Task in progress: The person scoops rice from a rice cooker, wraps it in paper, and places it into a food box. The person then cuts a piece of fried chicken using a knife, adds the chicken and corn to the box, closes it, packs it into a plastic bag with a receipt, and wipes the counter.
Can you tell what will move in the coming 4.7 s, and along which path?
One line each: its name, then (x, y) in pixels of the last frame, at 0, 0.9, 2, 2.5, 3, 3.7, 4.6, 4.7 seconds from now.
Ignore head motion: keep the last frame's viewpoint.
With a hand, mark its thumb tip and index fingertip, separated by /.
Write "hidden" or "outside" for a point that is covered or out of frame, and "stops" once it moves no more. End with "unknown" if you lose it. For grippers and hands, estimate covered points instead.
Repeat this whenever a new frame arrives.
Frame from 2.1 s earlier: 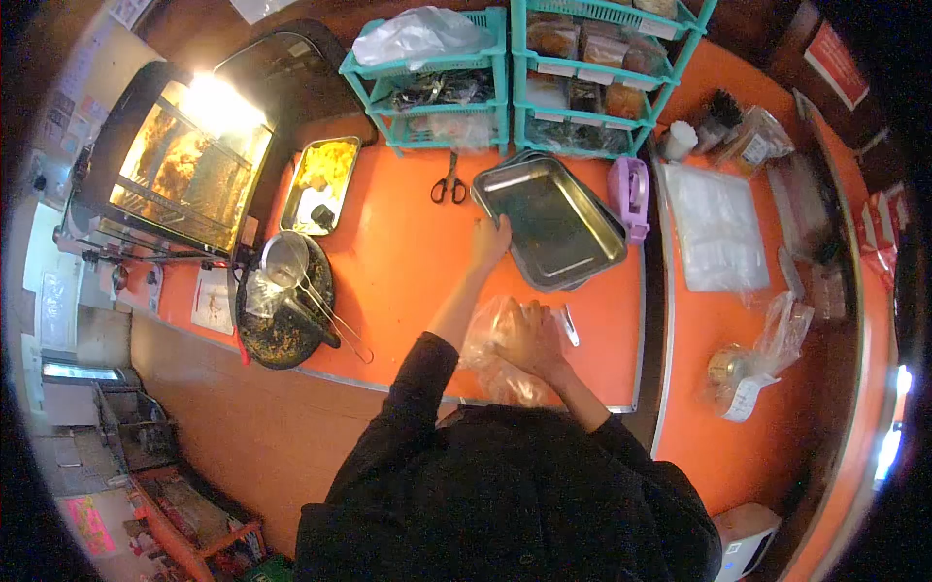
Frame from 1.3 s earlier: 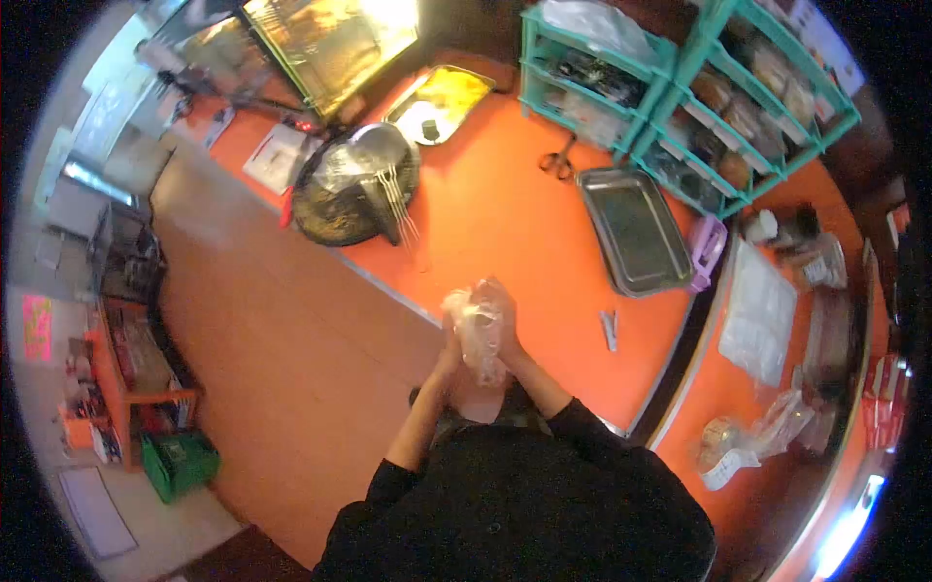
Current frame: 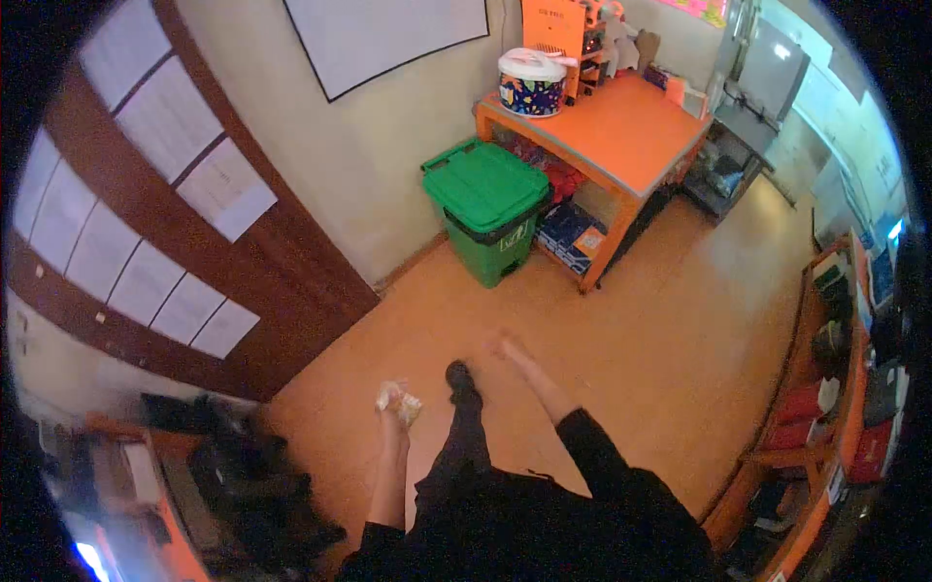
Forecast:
crumpled clear plastic bag: (399, 403) (474, 183) hidden hidden hidden hidden hidden hidden
green trash bin lid: (485, 185) (475, 149) hidden hidden hidden (478, 181) stops
left hand: (389, 391)/(390, 389) (480, 197)/(483, 183) (534, 359)/(538, 360) (615, 544)/(610, 539) unknown
right hand: (487, 340)/(484, 339) (439, 144)/(447, 146) (527, 399)/(527, 397) outside outside outside unknown

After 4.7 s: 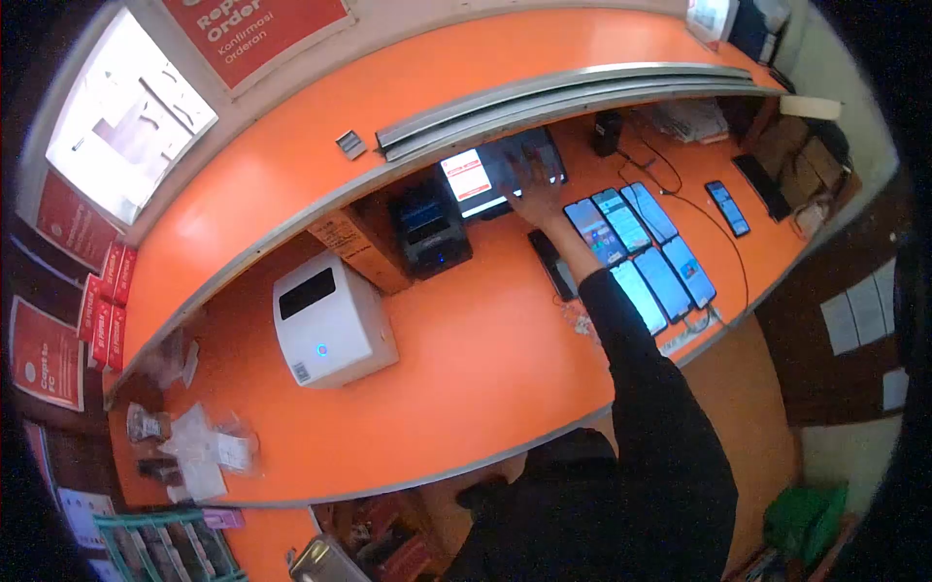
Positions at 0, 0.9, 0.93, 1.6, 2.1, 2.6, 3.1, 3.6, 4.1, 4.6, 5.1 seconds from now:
rectangular metal tray: (329, 565) (392, 550) (394, 548) (425, 518) (447, 511) outside outside hidden hidden hidden hidden
left hand: (343, 532)/(342, 527) outside/(429, 574) outside/(431, 574) (459, 566)/(439, 553) (481, 553)/(464, 541) outside outside unknown
right hand: (502, 186)/(512, 154) (508, 319)/(503, 305) (507, 327)/(501, 313) (503, 368)/(495, 339) (476, 441)/(464, 428) outside outside unknown

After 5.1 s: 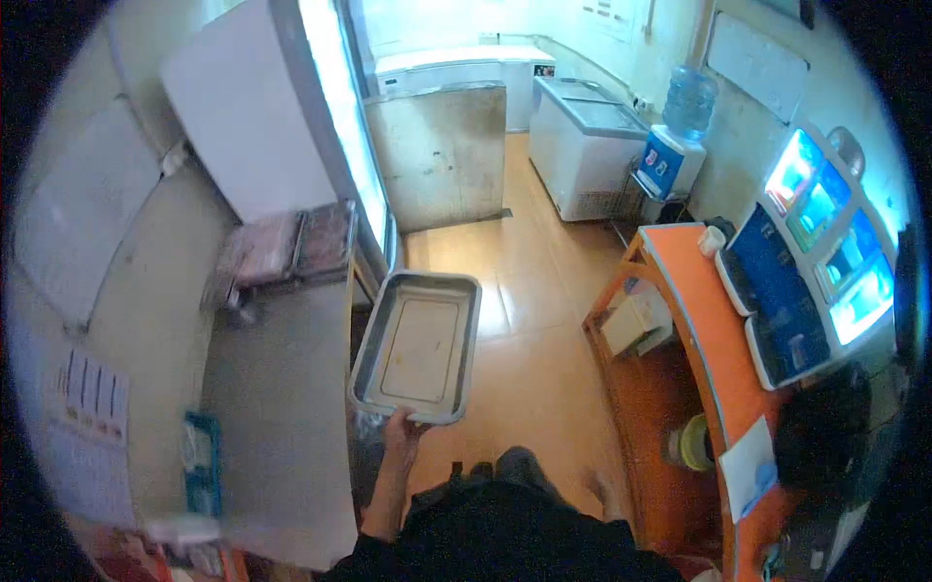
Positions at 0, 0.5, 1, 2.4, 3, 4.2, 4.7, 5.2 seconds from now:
rectangular metal tray: (417, 346) (431, 112) (412, 86) hidden hidden hidden hidden hidden
blue plastic rice scoop: (763, 480) (763, 480) (763, 480) (763, 480) (833, 514) hidden (859, 411) (851, 402)
black rice cooker lid: (837, 429) (837, 429) (837, 429) (837, 429) (874, 409) hidden hidden hidden
left hand: (410, 408)/(413, 399) (425, 130)/(429, 133) (410, 94)/(412, 96) (801, 411)/(799, 416) unknown
right hand: (586, 464)/(584, 468) (586, 330)/(583, 341) (556, 264)/(553, 268) (760, 494)/(771, 503) (829, 518)/(834, 526) unknown

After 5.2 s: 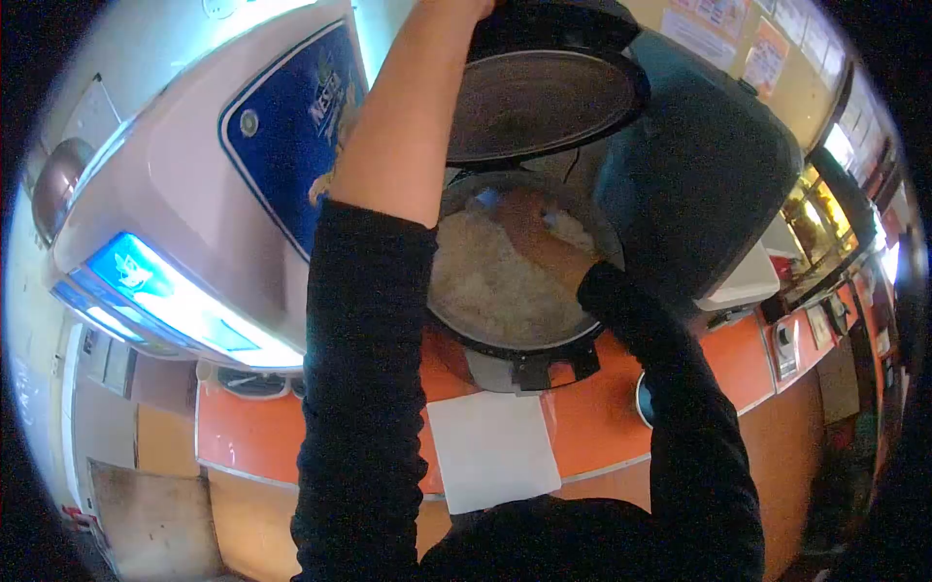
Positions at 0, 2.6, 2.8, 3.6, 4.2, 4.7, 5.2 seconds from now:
blue plastic rice scoop: (491, 199) hidden (478, 289) (472, 288) (468, 287) (523, 297) (531, 465)
black rice cooker lid: (536, 90) hidden (535, 96) (508, 93) (537, 88) (536, 102) (513, 261)
portion of white rice: hidden hidden hidden hidden (470, 306) (519, 300) (527, 462)

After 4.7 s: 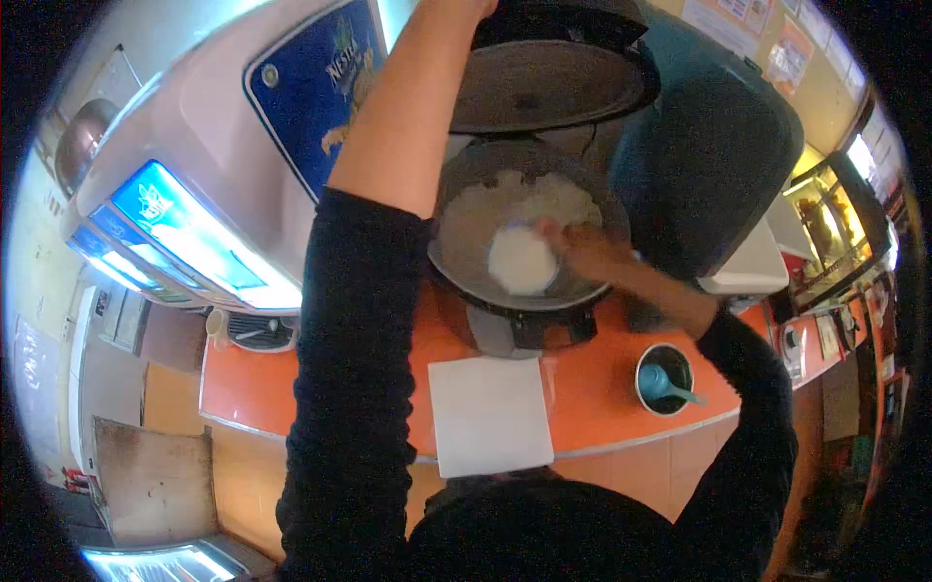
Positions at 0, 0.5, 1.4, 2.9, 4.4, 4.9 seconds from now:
blue plastic rice scoop: (526, 258) (526, 430) (482, 411) (574, 388) stops
black rice cooker lid: (548, 73) (521, 222) stops
white wrapping paper sheet: (491, 415) (491, 415) (491, 415) (487, 406) (493, 396) (488, 395)
portion of white rice: (521, 260) (519, 428) hidden (485, 414) hidden hidden
left hand: outside (584, 323)/(551, 259) (472, 463)/(445, 399) (453, 450)/(454, 443) (449, 415)/(449, 402) (461, 412)/(461, 403)
right hand: (541, 235)/(565, 247) (549, 406)/(547, 436) (474, 418)/(486, 396) (531, 438)/(532, 432) (508, 444)/(491, 423) (511, 443)/(492, 426)

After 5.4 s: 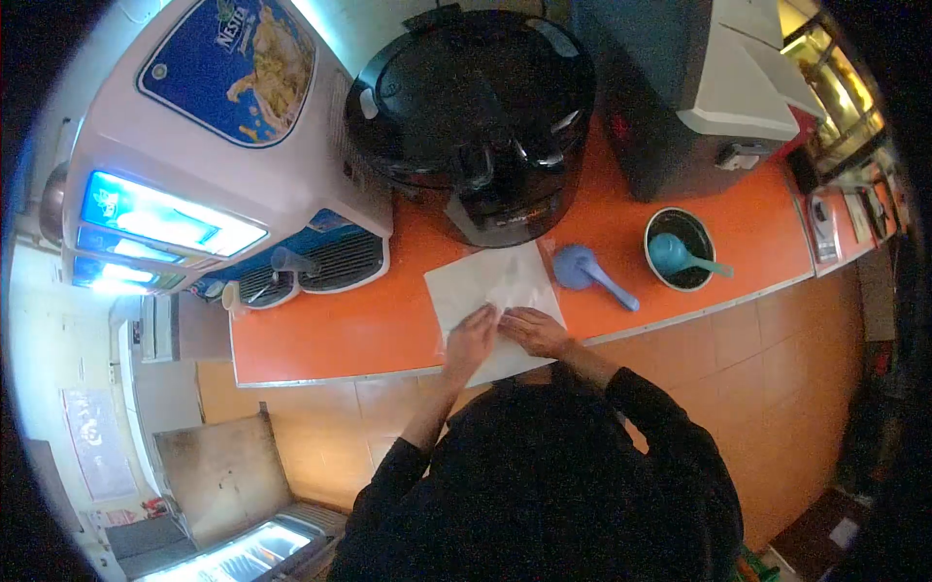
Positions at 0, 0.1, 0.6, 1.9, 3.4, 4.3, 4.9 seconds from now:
blue plastic rice scoop: (580, 269) (580, 269) (580, 269) (580, 269) (490, 302) hidden hidden
white wrapping paper sheet: (497, 303) (495, 304) (494, 314) (490, 303) (442, 333) outside outside
left hand: (495, 323)/(492, 310) (499, 335)/(494, 314) (490, 349)/(484, 335) (487, 325)/(466, 316) (439, 318)/(446, 311) outside outside
right hand: (517, 337)/(499, 326) (520, 337)/(502, 329) (527, 320)/(513, 314) (515, 316)/(504, 290) (490, 310)/(494, 284) outside outside

